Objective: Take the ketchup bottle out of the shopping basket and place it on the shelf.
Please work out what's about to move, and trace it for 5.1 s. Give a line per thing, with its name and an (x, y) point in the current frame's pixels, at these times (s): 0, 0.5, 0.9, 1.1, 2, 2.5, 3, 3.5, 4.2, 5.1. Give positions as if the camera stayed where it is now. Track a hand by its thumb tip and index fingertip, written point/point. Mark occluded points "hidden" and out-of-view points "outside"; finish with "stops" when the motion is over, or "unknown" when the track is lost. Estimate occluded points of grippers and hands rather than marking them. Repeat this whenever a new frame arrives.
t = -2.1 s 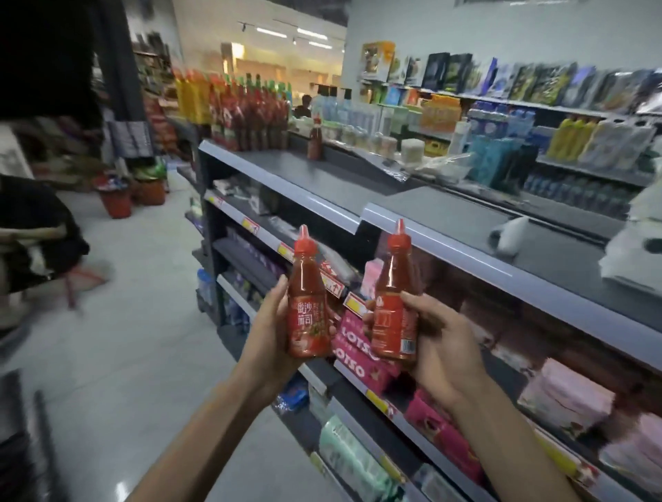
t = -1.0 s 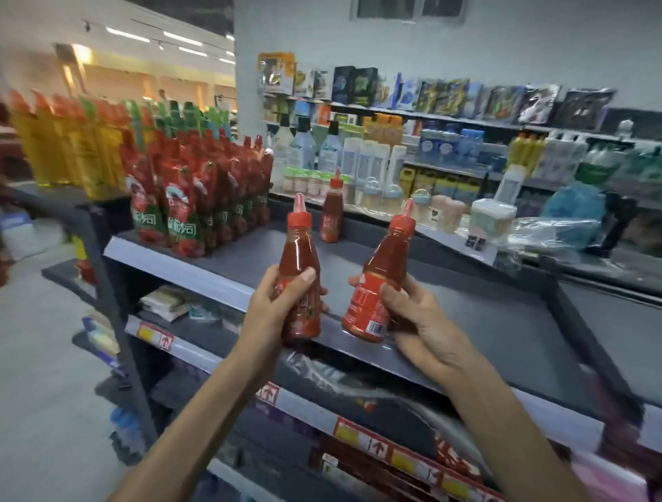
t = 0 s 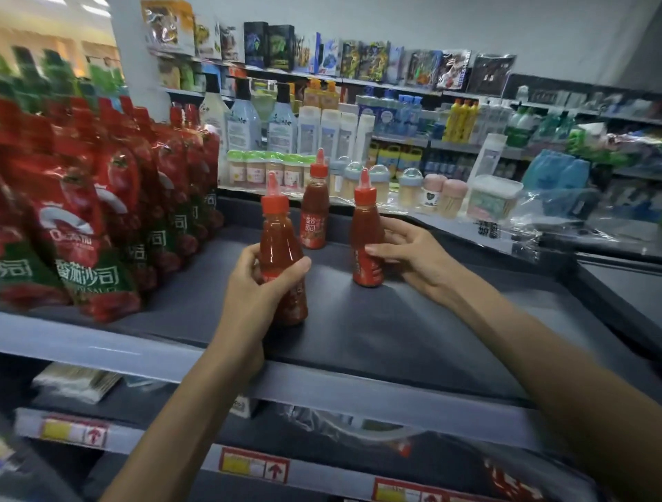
red ketchup squeeze bottle: (281, 264) (280, 263) (277, 267) (273, 265) (281, 267) (283, 267) (285, 267) (283, 267) (298, 263) (389, 237)
red ketchup squeeze bottle: (367, 238) (374, 236) (362, 227) (354, 220) (349, 212) (347, 212) stops
left hand: (309, 261)/(288, 248) (311, 272)/(292, 253) (313, 277)/(293, 254) (311, 277)/(292, 254) (313, 282)/(295, 258) (313, 281)/(295, 258) (313, 284)/(296, 261) (314, 284)/(295, 262) (315, 281)/(301, 254) (343, 248)/(327, 233)
right hand: (367, 254)/(365, 223) (349, 278)/(378, 248) (351, 271)/(373, 241) (344, 260)/(360, 229) (335, 247)/(350, 236) (332, 245)/(351, 231) (330, 246)/(353, 232) (331, 245)/(352, 232) (353, 276)/(341, 255) (364, 274)/(384, 246)

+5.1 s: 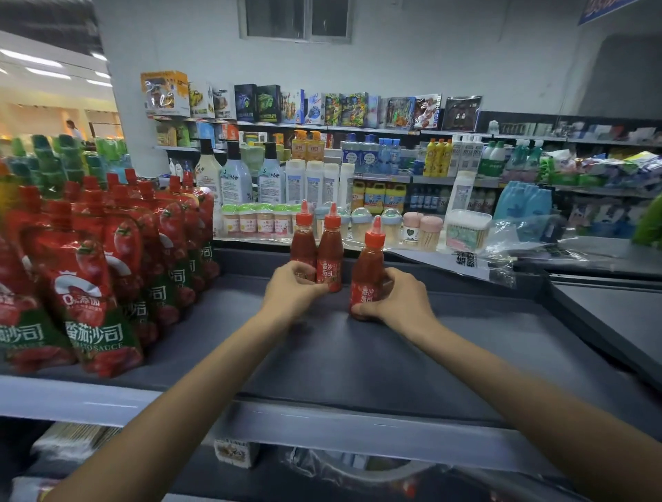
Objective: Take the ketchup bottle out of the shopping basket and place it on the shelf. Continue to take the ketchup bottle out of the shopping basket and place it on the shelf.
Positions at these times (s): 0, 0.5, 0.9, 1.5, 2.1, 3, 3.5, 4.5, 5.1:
red ketchup squeeze bottle: (368, 276) (360, 261) (358, 257) (354, 257) (354, 255) (352, 259) (352, 259) hidden hidden
left hand: (330, 288)/(315, 275) (311, 275)/(283, 266) (308, 271)/(290, 270) (305, 271)/(288, 269) (305, 273)/(290, 268) (309, 311)/(292, 304) (501, 474)/(509, 470) outside unknown
right hand: (351, 312)/(368, 284) (347, 294)/(363, 276) (344, 291)/(367, 273) (342, 288)/(362, 273) (342, 288)/(358, 272) (375, 315)/(390, 284) outside unknown

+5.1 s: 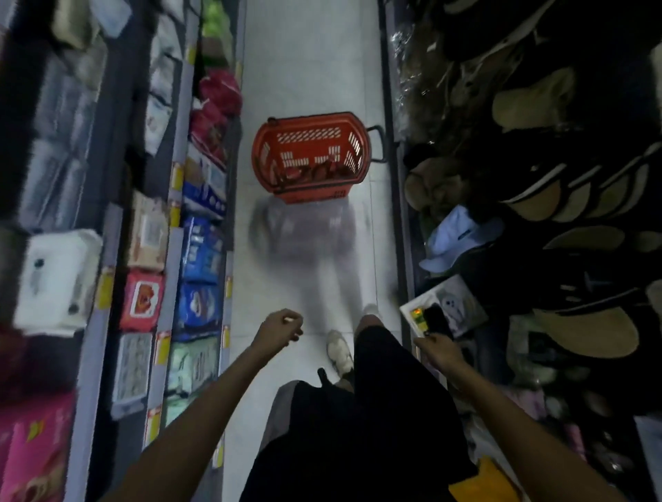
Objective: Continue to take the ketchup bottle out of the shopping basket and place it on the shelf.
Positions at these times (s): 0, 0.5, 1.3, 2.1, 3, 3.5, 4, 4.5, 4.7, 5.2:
red ketchup squeeze bottle: hidden hidden (297, 169) (300, 167) (284, 167) (281, 168) (251, 35) outside outside outside
red ketchup squeeze bottle: hidden hidden hidden hidden (302, 185) (298, 175) (279, 2) outside outside outside
left hand: (300, 322)/(301, 324) (264, 206)/(265, 206) (271, 166)/(255, 156) (279, 146)/(273, 151) (284, 157)/(282, 163) (280, 157)/(284, 168) (252, 19)/(260, 33) outside outside outside
right hand: (416, 341)/(425, 356) (365, 186)/(370, 195) (301, 171)/(307, 174) (308, 168)/(305, 160) (310, 188)/(307, 182) (310, 177)/(309, 173) (270, 8)/(280, 8) outside outside outside

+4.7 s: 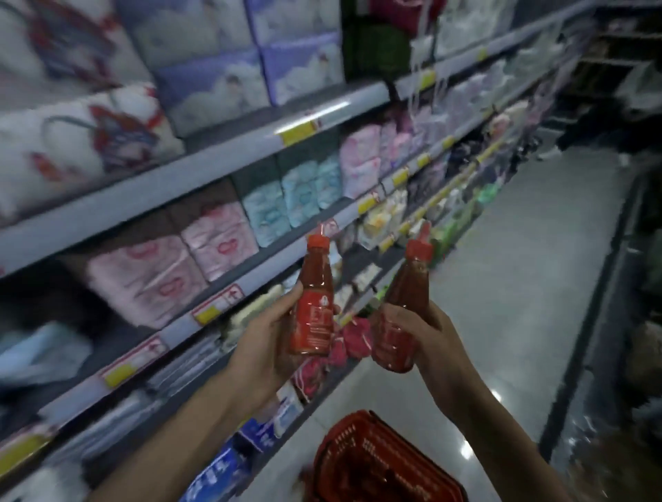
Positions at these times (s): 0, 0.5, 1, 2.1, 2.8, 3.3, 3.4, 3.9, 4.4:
red ketchup squeeze bottle: (313, 300) outside hidden hidden hidden hidden hidden hidden hidden
red ketchup squeeze bottle: (403, 308) outside hidden hidden hidden hidden hidden hidden hidden
left hand: (304, 290)/(330, 294) outside unknown
right hand: (381, 309)/(377, 297) outside unknown

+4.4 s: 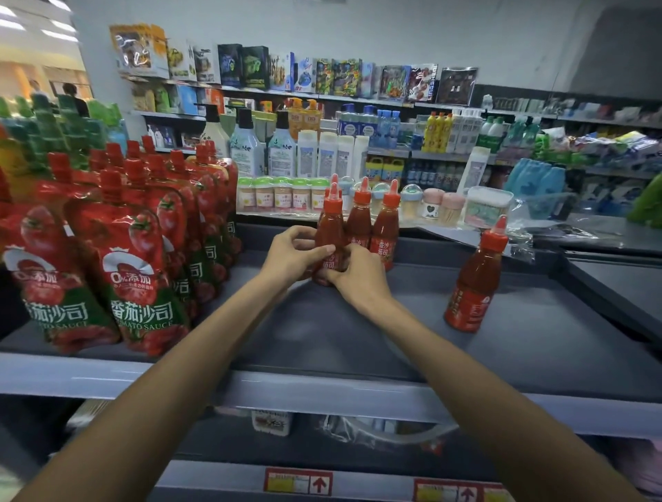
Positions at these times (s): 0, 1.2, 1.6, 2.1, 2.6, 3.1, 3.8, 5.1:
red ketchup squeeze bottle: (476, 284) (476, 284) (476, 284) (476, 284) (476, 286) (462, 285) (385, 261) (362, 243)
left hand: (333, 250)/(322, 240) (330, 265)/(319, 246) (327, 265)/(315, 253) (370, 284)/(360, 270) (477, 298)/(477, 257) (444, 292)/(450, 272) (349, 275)/(312, 256) (338, 266)/(317, 257)
right hand: (317, 271)/(333, 256) (331, 274)/(339, 252) (328, 277)/(339, 254) (390, 313)/(388, 286) (462, 322)/(490, 301) (439, 322)/(465, 294) (372, 292)/(391, 274) (349, 278)/(366, 263)

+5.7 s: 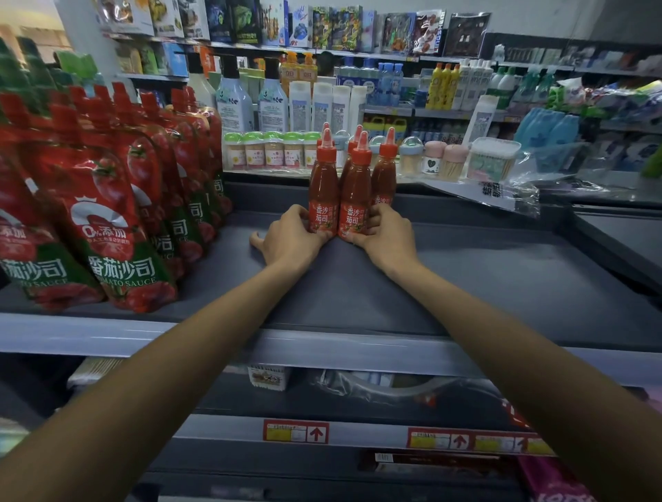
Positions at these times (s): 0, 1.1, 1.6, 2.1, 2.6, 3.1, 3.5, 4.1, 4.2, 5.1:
red ketchup squeeze bottle: (324, 194) (324, 194) (396, 216) hidden hidden hidden hidden hidden hidden hidden
red ketchup squeeze bottle: (356, 197) (356, 196) (427, 217) hidden hidden hidden hidden hidden hidden hidden
left hand: (329, 225)/(310, 218) (329, 233)/(305, 223) (557, 309)/(555, 300) outside outside outside outside outside outside outside
right hand: (342, 236)/(360, 219) (345, 241)/(365, 220) (622, 371)/(631, 327) outside outside unknown

